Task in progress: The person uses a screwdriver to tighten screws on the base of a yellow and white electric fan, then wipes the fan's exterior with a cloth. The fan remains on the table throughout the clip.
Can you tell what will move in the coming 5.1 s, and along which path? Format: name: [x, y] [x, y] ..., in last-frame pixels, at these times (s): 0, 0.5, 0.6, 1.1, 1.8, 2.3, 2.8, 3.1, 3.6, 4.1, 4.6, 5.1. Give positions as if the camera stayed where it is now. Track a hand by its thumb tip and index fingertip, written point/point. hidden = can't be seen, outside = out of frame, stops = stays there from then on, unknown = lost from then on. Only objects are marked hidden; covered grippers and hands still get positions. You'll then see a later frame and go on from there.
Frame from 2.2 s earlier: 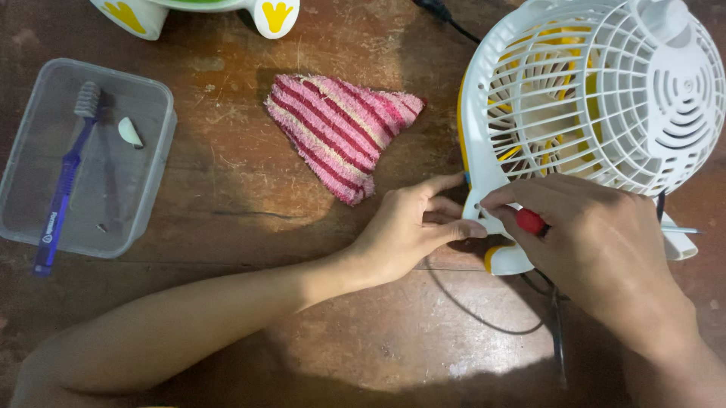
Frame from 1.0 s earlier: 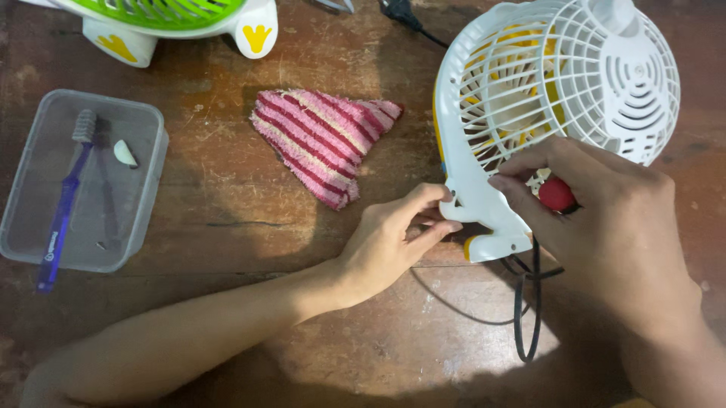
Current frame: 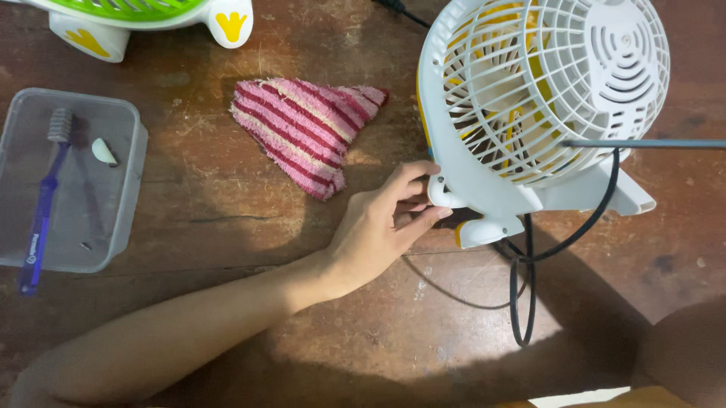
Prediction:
yellow and white electric fan: [539, 102] [530, 92] [530, 90] [532, 89] [529, 89] [532, 88] [531, 89] [532, 87] [540, 92] [544, 92] [541, 94] [539, 96]
red and black screwdriver: [658, 144] [594, 111] [576, 119] [560, 125] [532, 131] [534, 141] [525, 150] [521, 147] [525, 145] [520, 157] [525, 160] [507, 162]
right hand: [616, 135]/[655, 99] [587, 113]/[643, 69] [571, 120]/[632, 82] [542, 136]/[611, 96] [543, 150]/[599, 75] [573, 148]/[605, 99] [588, 162]/[595, 110] [584, 162]/[588, 111] [584, 147]/[620, 119] [576, 154]/[582, 134] [550, 176]/[596, 134] [552, 167]/[566, 150]

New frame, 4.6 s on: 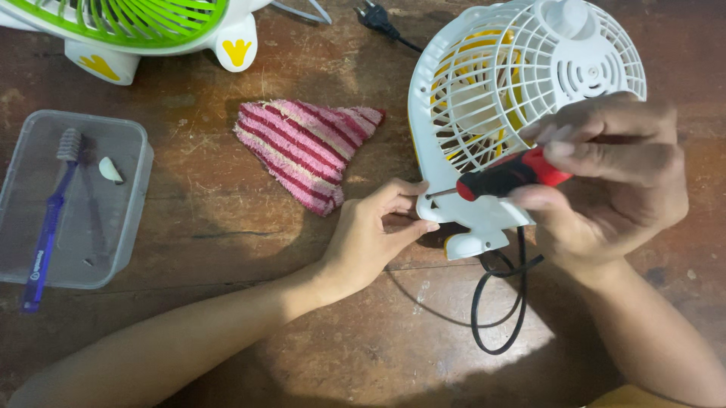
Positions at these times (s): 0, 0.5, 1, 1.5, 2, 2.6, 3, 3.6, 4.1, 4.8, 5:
red and black screwdriver: [503, 176] [487, 177] [491, 171] [495, 176] [482, 170] [479, 175] [466, 177] [472, 172] [460, 184] [470, 170] [466, 169]
left hand: [429, 225]/[426, 187] [428, 225]/[426, 189] [426, 226]/[425, 187] [428, 224]/[424, 189] [428, 225]/[426, 189] [429, 224]/[425, 189] [428, 224]/[425, 188] [431, 236]/[437, 152] [430, 233]/[453, 166] [426, 232]/[445, 161] [427, 232]/[445, 162]
right hand: [523, 190]/[566, 152] [528, 182]/[542, 167] [554, 170]/[554, 158] [518, 183]/[562, 162] [524, 177]/[543, 153] [524, 177]/[523, 170] [497, 180]/[498, 151] [502, 164]/[499, 130] [455, 208]/[489, 161] [478, 175]/[522, 140] [488, 165]/[521, 148]

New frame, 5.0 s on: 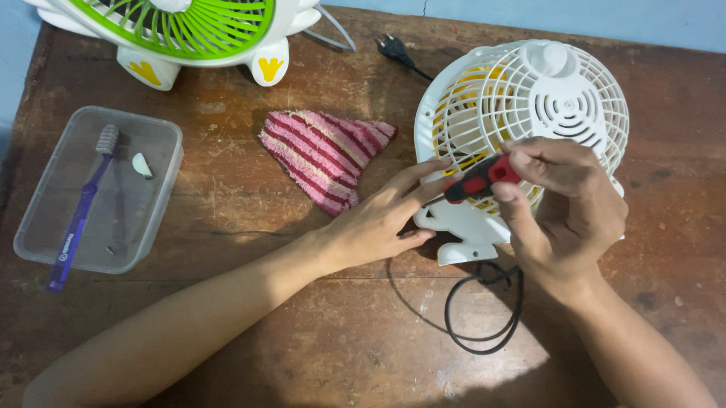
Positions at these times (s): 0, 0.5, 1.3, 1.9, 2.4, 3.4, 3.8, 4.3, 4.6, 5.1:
yellow and white electric fan: [520, 141] [524, 138] [527, 134] [529, 136] [529, 140] [527, 137] [529, 137] [534, 142] [535, 143] [517, 144]
red and black screwdriver: [476, 181] [485, 184] [484, 184] [481, 179] [471, 177] [465, 180] [474, 173] [489, 166] [505, 152] [513, 118]
left hand: [434, 242]/[455, 177] [435, 240]/[459, 176] [437, 238]/[430, 149] [434, 239]/[431, 152] [435, 237]/[433, 153] [435, 236]/[432, 151] [434, 235]/[432, 153] [437, 223]/[436, 151] [434, 213]/[437, 160] [415, 191]/[417, 153]
right hand: [496, 178]/[525, 164] [514, 189]/[533, 168] [499, 210]/[538, 170] [492, 184]/[542, 162] [497, 184]/[534, 164] [494, 191]/[519, 175] [506, 186]/[525, 169] [479, 187]/[544, 146] [518, 167]/[571, 131] [545, 127]/[554, 75]

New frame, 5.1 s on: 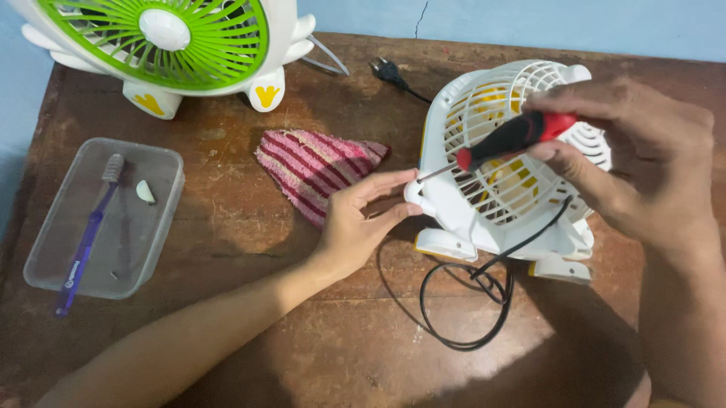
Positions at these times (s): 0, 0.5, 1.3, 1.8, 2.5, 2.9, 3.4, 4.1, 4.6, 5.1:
red and black screwdriver: [504, 139] [473, 138] [473, 152] [471, 152] [467, 166] [467, 158] [468, 162] [470, 156] [443, 173] [545, 123]
left hand: [413, 210]/[414, 173] [406, 208]/[405, 169] [410, 208]/[405, 167] [413, 210]/[409, 168] [413, 210]/[404, 163] [411, 208]/[405, 166] [396, 197]/[402, 168] [412, 207]/[410, 171] [405, 204]/[406, 171] [411, 206]/[407, 173]
right hand: [536, 147]/[541, 98] [484, 148]/[499, 104] [475, 178]/[507, 130] [511, 155]/[507, 129] [510, 175]/[508, 140] [488, 170]/[523, 131] [462, 177]/[511, 133] [463, 182]/[505, 131] [465, 177]/[469, 154] [601, 133]/[630, 89]

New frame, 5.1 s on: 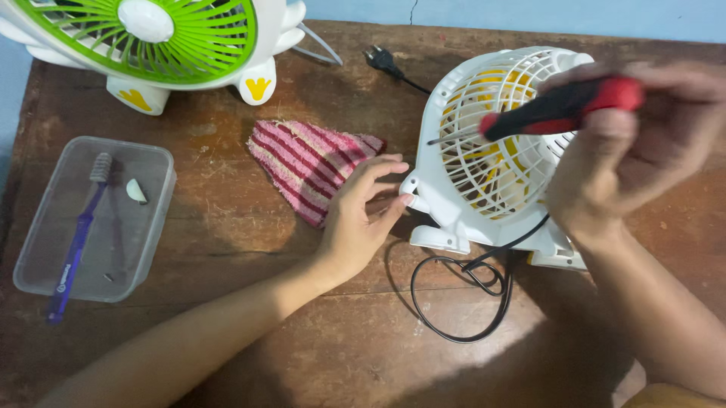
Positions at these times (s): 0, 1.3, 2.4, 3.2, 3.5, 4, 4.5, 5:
yellow and white electric fan: [510, 150] [509, 158] [522, 152] [521, 156] [520, 158] [526, 150] [461, 133] [429, 120]
red and black screwdriver: [544, 112] [582, 150] [514, 131] [514, 146] [489, 159] [297, 154] [108, 241] [77, 265]
left hand: [409, 200]/[404, 166] [416, 210]/[409, 171] [427, 150]/[437, 136] [433, 169]/[419, 128] [458, 201]/[443, 136] [459, 195]/[460, 178] [464, 174]/[447, 121] [449, 181]/[442, 133]
right hand: [604, 122]/[633, 75] [648, 146]/[625, 103] [497, 143]/[522, 125] [491, 155]/[503, 127] [473, 165]/[473, 139] [269, 179]/[295, 147] [123, 252]/[103, 239] [92, 273]/[74, 267]

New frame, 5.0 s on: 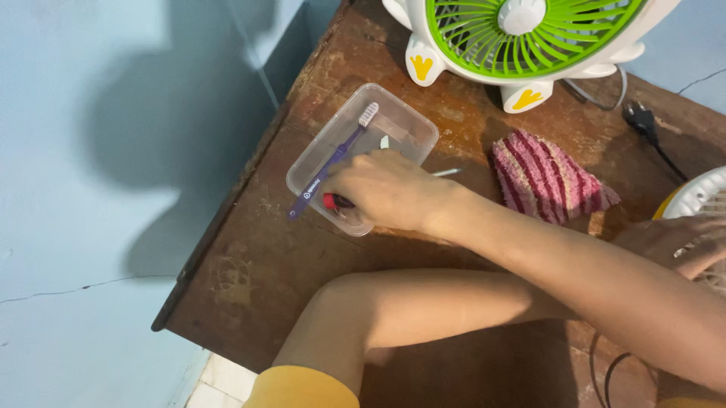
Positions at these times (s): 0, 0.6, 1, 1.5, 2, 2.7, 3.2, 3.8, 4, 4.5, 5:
yellow and white electric fan: [701, 227] outside outside outside outside outside outside outside outside stops
red and black screwdriver: [338, 202] [397, 182] [691, 255] outside outside outside outside outside outside outside outside
left hand: [699, 300]/outside [690, 297]/[717, 270] [682, 318]/[667, 307] [718, 333]/outside outside outside outside outside outside outside outside
right hand: [347, 214]/[334, 201] [420, 187]/[391, 170] [698, 273]/[667, 215] outside outside outside outside outside outside outside outside

